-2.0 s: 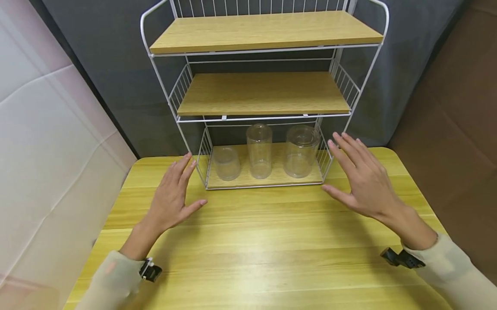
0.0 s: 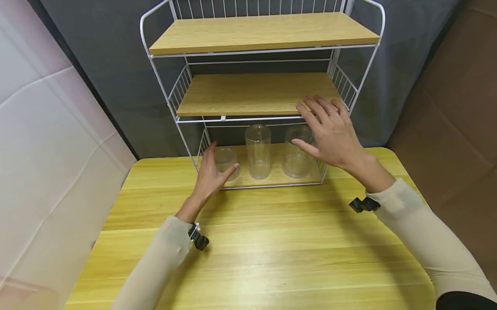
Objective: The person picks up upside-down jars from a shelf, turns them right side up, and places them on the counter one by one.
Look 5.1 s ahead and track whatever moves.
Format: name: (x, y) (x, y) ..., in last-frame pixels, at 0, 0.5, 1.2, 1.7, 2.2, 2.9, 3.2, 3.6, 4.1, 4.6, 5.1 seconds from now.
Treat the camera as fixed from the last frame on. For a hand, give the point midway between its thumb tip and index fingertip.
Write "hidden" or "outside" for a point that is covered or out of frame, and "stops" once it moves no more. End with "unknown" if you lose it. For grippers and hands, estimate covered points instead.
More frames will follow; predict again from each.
short clear plastic jar: (227, 164) (226, 164) (227, 164) (227, 165) (226, 167) (237, 170) (244, 172) (258, 171) (269, 170) (279, 172) (290, 172)
left hand: (216, 153) (215, 154) (215, 155) (216, 157) (214, 159) (224, 163) (229, 164) (240, 163) (248, 162) (254, 168) (251, 166)

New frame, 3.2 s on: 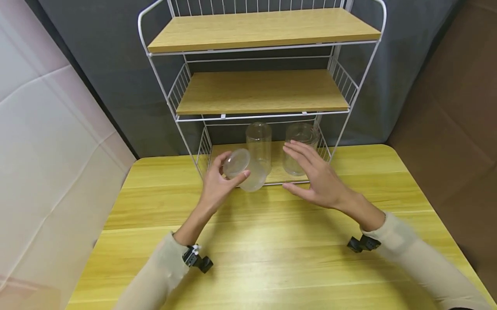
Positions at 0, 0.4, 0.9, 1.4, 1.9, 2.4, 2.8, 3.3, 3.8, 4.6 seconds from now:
short clear plastic jar: (245, 171) (259, 170) (270, 168) (280, 170) (290, 170) (308, 177) (319, 186) (330, 194) (336, 195) (345, 196)
left hand: (229, 163) (240, 161) (248, 160) (255, 166) (251, 165) (236, 147) (224, 123) (218, 112) (218, 114) (220, 117)
right hand: (272, 166) (270, 169) (274, 171) (283, 169) (294, 165) (302, 171) (310, 180) (317, 189) (323, 191) (331, 191)

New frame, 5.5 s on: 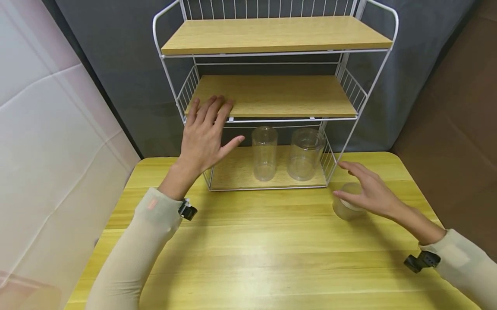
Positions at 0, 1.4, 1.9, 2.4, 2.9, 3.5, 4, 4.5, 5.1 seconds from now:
large wide clear plastic jar: (306, 154) (306, 154) (306, 154) (304, 155) (304, 160) (305, 173) (301, 172) (289, 172) (277, 175)
right hand: (324, 178) (301, 146) (298, 139) (294, 141) (293, 149) (299, 160) (308, 157) (307, 160) (296, 171)

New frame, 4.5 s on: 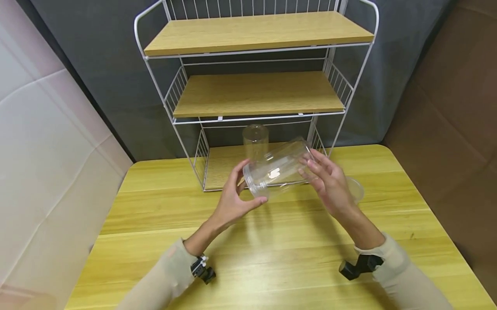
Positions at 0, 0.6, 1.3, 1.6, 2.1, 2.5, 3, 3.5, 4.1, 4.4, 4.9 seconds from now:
large wide clear plastic jar: (279, 169) (268, 172) (233, 178) (222, 192) (200, 199) (185, 201) (171, 202) (169, 201) (164, 200) stops
left hand: (248, 178) (234, 172) (210, 176) (202, 180) (185, 186) (171, 188) (161, 190) (163, 187) (184, 169) (192, 168) (209, 159)
right hand: (298, 156) (288, 168) (295, 143) (293, 124) (286, 117) stops

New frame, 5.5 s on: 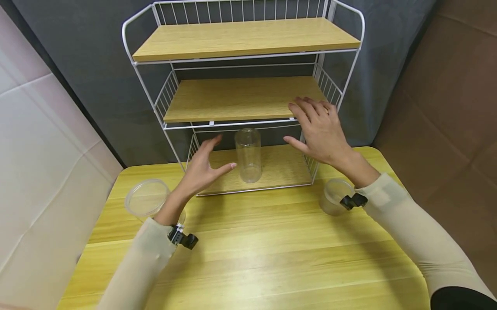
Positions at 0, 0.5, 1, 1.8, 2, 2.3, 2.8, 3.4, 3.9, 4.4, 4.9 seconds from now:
tall narrow clear plastic jar: (248, 156) (248, 156) (248, 156) (246, 156) (247, 158) (249, 160) (251, 166) (258, 168) (270, 170) (269, 186) (263, 198)
left hand: (218, 151) (230, 142) (235, 141) (232, 139) (227, 139) (221, 143) (211, 154) (213, 159) (231, 178) (244, 197) (244, 205)

